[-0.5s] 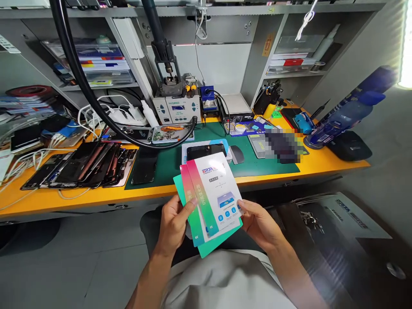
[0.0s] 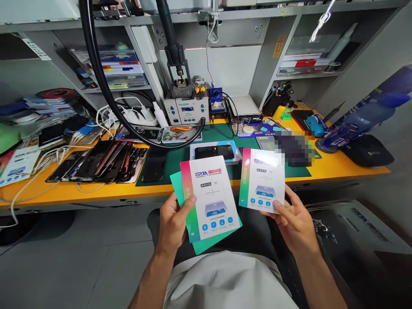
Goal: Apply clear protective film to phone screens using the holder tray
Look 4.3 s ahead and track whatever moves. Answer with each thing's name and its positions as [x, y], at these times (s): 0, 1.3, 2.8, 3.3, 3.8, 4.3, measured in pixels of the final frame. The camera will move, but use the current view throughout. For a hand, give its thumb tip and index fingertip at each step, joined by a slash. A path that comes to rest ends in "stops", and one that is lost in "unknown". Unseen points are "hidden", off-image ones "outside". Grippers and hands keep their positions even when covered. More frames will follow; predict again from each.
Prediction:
white film packet with pink-green stripe: [262, 180] [239, 181] [241, 191] [227, 203] [243, 186] [270, 168]
white film packet with pink-green stripe: [210, 197] [261, 188] [211, 209] [202, 193] hidden hidden
green cutting film sheet: [200, 240] [204, 215] [187, 208] [192, 187] hidden hidden
left hand: [196, 196]/[195, 185] [191, 198]/[191, 191] [191, 193]/[201, 187] [205, 193]/[207, 191] unknown
right hand: [274, 199]/[278, 182] [275, 198]/[263, 192] [263, 206]/[259, 196] [244, 211]/[235, 203] [265, 208]/[249, 199] [305, 190]/[280, 178]

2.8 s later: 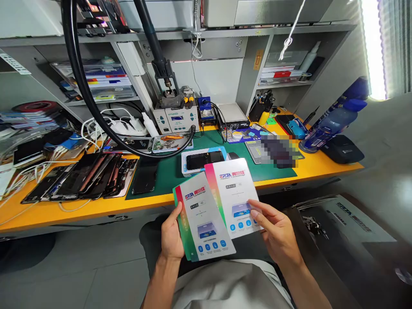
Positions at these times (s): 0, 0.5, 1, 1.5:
white film packet with pink-green stripe: [233, 197] [220, 210] [235, 191] [258, 172]
white film packet with pink-green stripe: [205, 217] [195, 201] hidden hidden
green cutting film sheet: [180, 219] [184, 196] hidden hidden
left hand: [184, 202]/[194, 195] [198, 201]/[200, 199] unknown
right hand: [253, 209]/[250, 200] [236, 217]/[228, 209] [256, 211]/[242, 204] [288, 192]/[267, 181]

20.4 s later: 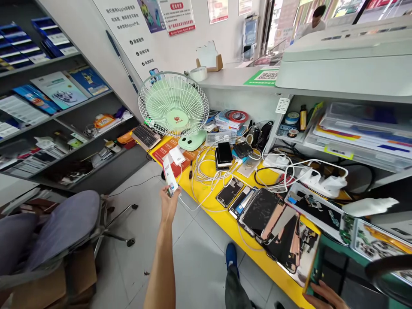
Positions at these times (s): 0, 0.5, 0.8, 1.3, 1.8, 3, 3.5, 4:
white film packet with pink-green stripe: [170, 176] [202, 169] stops
left hand: [177, 187]/[171, 185] [215, 180]/[200, 178] [216, 178]/[203, 174] [271, 202]/[260, 190] [264, 202]/[256, 195] [277, 217]/[263, 200] [242, 272]/[237, 259] outside

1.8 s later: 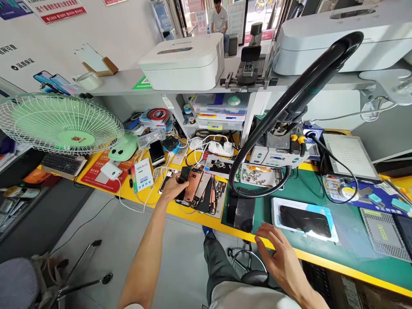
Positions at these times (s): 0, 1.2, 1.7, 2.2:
left hand: [187, 179]/[183, 176] [196, 185]/[189, 178] [180, 234]/[178, 228] outside
right hand: [258, 240]/[255, 237] [267, 259]/[259, 256] outside outside

